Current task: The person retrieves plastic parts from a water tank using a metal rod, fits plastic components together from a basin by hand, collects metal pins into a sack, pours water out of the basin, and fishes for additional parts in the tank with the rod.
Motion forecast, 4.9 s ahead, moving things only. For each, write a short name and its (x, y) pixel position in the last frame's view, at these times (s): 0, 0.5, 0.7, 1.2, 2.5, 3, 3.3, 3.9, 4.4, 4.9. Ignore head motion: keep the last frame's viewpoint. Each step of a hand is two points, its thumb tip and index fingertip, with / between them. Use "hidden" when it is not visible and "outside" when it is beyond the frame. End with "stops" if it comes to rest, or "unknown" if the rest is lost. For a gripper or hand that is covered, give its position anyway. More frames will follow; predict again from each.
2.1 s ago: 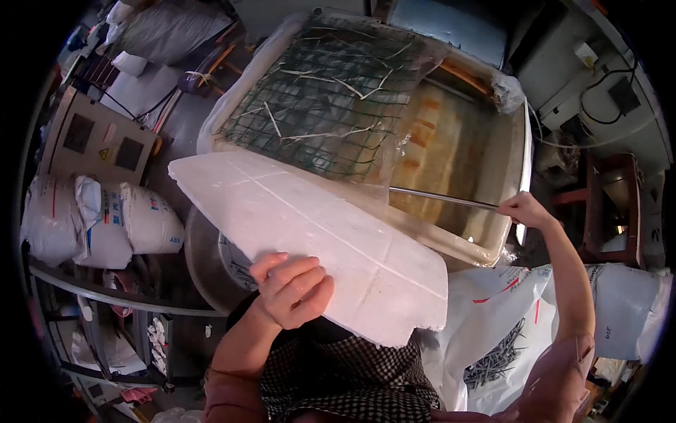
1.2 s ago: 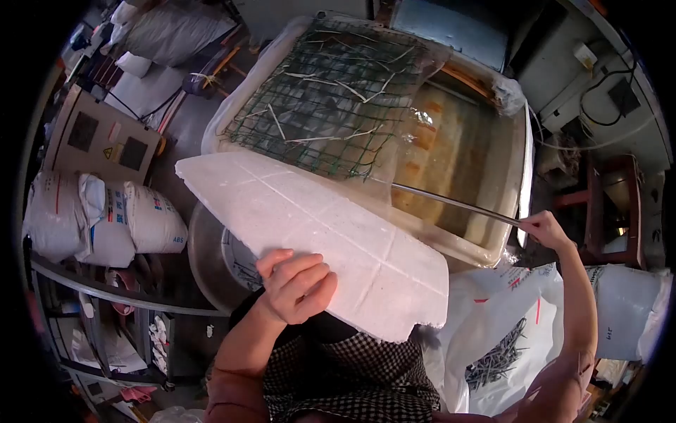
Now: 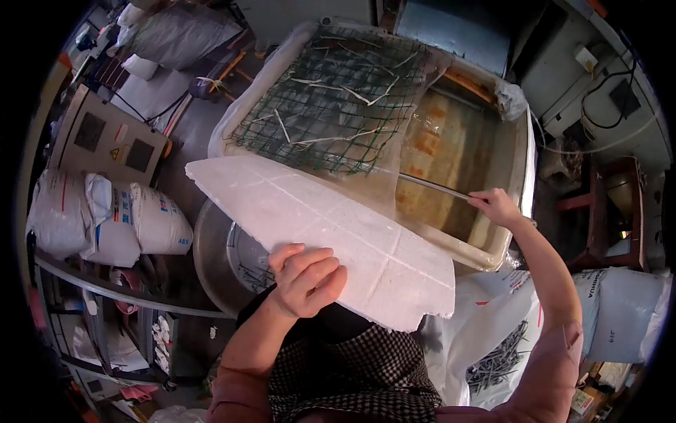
white foam board with chipped corner: (328, 240) (324, 243) (318, 240) (313, 242) (314, 237) (322, 233) (320, 233) (315, 232) (316, 225) (318, 235)
long metal rod: (420, 182) (466, 198) (437, 178) (455, 184) (454, 179) (434, 168) (472, 184) (450, 152) (419, 145) (464, 174)
right hand: (473, 202)/(472, 196) (534, 229)/(533, 224) (493, 205)/(495, 201) (520, 208)/(520, 203) (517, 217)/(517, 212) (483, 195)/(484, 189) (543, 229)/(542, 225) (510, 197)/(511, 194) (466, 174)/(466, 171) (542, 208)/(541, 205)

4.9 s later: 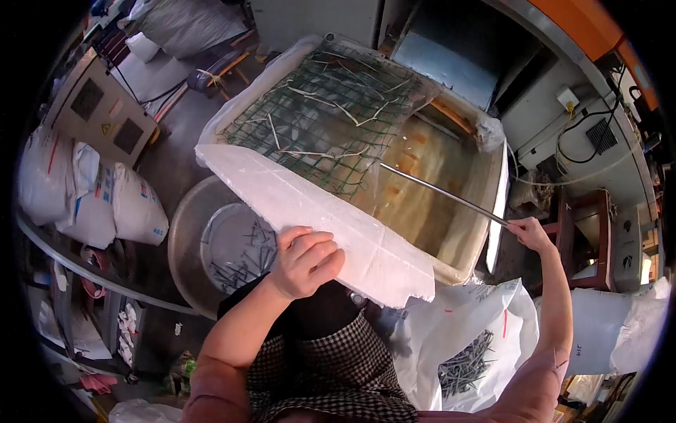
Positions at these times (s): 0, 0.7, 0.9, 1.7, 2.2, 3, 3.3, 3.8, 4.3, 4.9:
white foam board with chipped corner: (318, 224) (317, 231) (315, 228) (321, 219) (367, 196) (368, 198) (369, 201) (371, 205) (383, 188) (378, 193)
long metal rod: (441, 191) (398, 182) (405, 182) (451, 201) (530, 260) (507, 236) (470, 261) stops
white foam panel: (499, 206) (499, 206) (499, 206) (499, 206) (499, 206) (499, 206) (499, 206) (500, 194) (505, 191) hidden
left hand: (334, 258)/(338, 258) (334, 256)/(340, 255) (334, 256)/(339, 254) (355, 245)/(356, 242) (431, 196)/(437, 163) (410, 200)/(446, 159) (409, 201)/(443, 159) (409, 192)/(435, 154) (337, 190)/(355, 136) (189, 326)/(181, 320)
right hand: (509, 227)/(508, 225) (434, 205)/(434, 204) (443, 207)/(442, 205) (488, 222)/(489, 216) (559, 285)/(561, 276) (536, 274)/(534, 266) (486, 267)/(478, 252) (491, 213)/(491, 212) (498, 227)/(497, 212) (482, 172)/(484, 144)

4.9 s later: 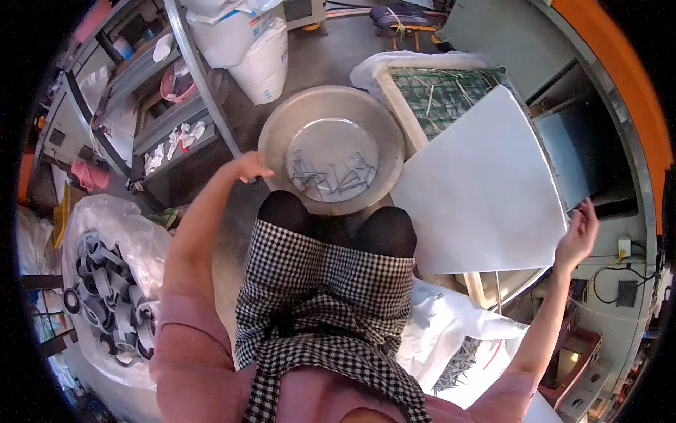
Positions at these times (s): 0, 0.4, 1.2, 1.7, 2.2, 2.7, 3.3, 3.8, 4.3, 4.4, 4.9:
bunch of gray pins: (331, 177) (331, 177) (322, 184) (331, 197) (333, 197) (332, 162) (401, 91) (519, 349) (463, 339) hidden hidden
left hand: (273, 173)/(262, 166) (295, 179)/(287, 179) (296, 184)/(312, 163) (317, 197)/(323, 181) (332, 195)/(330, 181) (329, 154)/(334, 145) (399, 101)/(402, 91) (516, 389)/(530, 365) (495, 327)/(498, 321) (487, 290)/(489, 285) (294, 146)/(289, 149)
right hand: (577, 214)/(586, 201) (377, 174)/(375, 158) (345, 198)/(337, 177) (336, 190)/(335, 172) (328, 180)/(338, 179) (332, 143)/(338, 138) (403, 86)/(415, 87) (531, 371)/(541, 361) (451, 361)/(457, 342) (454, 352)/(460, 331) (467, 374)/(479, 350)

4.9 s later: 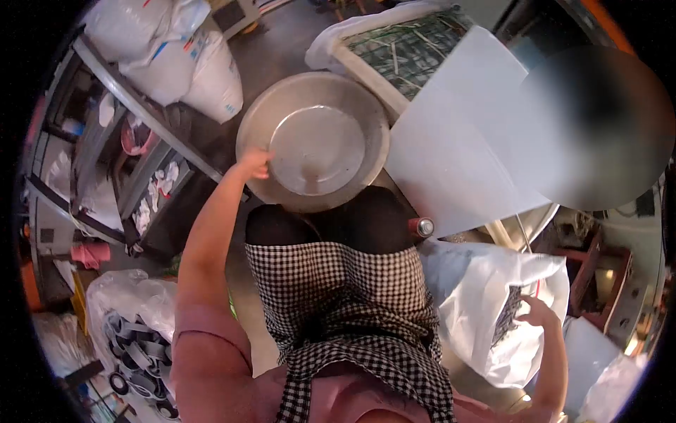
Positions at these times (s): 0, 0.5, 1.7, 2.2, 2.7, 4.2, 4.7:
large round metal basin: (314, 144) (312, 144) (254, 110) outside outside (380, 4) (383, 6)
single gray pin: hidden hidden (336, 136) (354, 76) (363, 75) hidden hidden
left hand: (274, 151)/(269, 154) (274, 191)/(273, 197) (187, 102)/(187, 106) outside outside (436, 10)/(424, 5) (445, 14)/(433, 8)
right hand: (516, 323)/(521, 295) (349, 151)/(342, 141) (331, 146)/(326, 145) (350, 85)/(342, 82) (363, 85)/(355, 83) (359, 94)/(352, 86) (346, 102)/(345, 92)

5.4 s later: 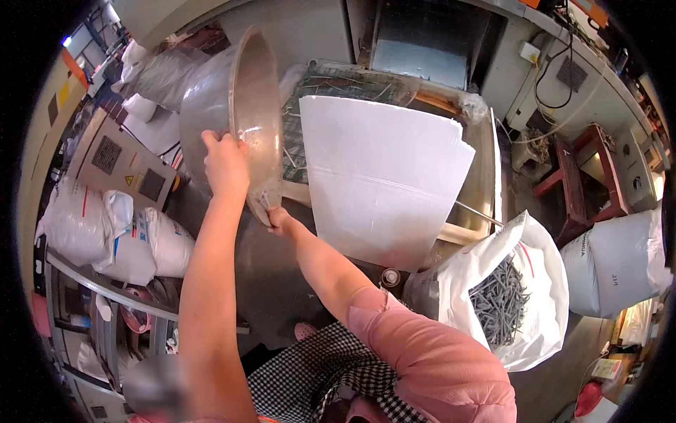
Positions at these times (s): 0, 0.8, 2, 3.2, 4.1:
large round metal basin: (235, 125) (236, 128) (207, 253) (268, 263) (272, 262)
single gray pin: (265, 200) (267, 201) (253, 234) (291, 263) hidden
left hand: (241, 141)/(231, 143) (239, 143)/(229, 146) (190, 301)/(188, 299) (282, 317)/(286, 317) (234, 301)/(237, 299)
right hand: (262, 223)/(265, 216) (263, 219)/(262, 215) (261, 241)/(266, 235) (305, 266)/(307, 265) (528, 287)/(528, 280)

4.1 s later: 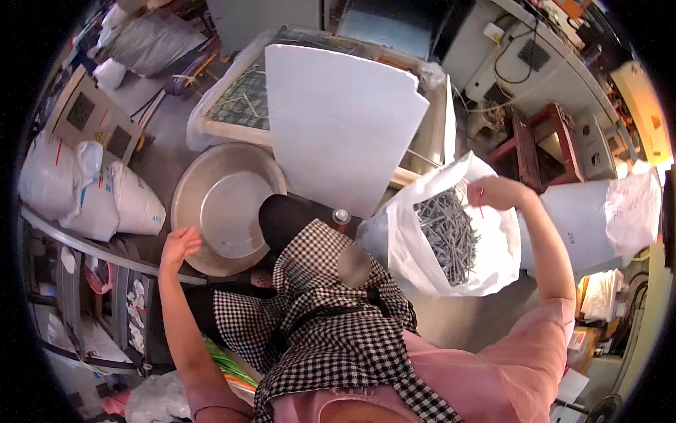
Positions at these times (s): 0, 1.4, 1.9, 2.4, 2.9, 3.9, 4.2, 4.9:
left hand: (192, 227)/(195, 229) (220, 269)/(217, 273) (154, 260)/(158, 266) (149, 266)/(151, 268) (471, 268)/(452, 262) unknown
right hand: (475, 207)/(474, 201) (448, 161)/(456, 154) (476, 224)/(470, 220) outside (584, 364)/(578, 365) (633, 232)/(629, 233) (627, 192)/(622, 191) (568, 118)/(562, 117)

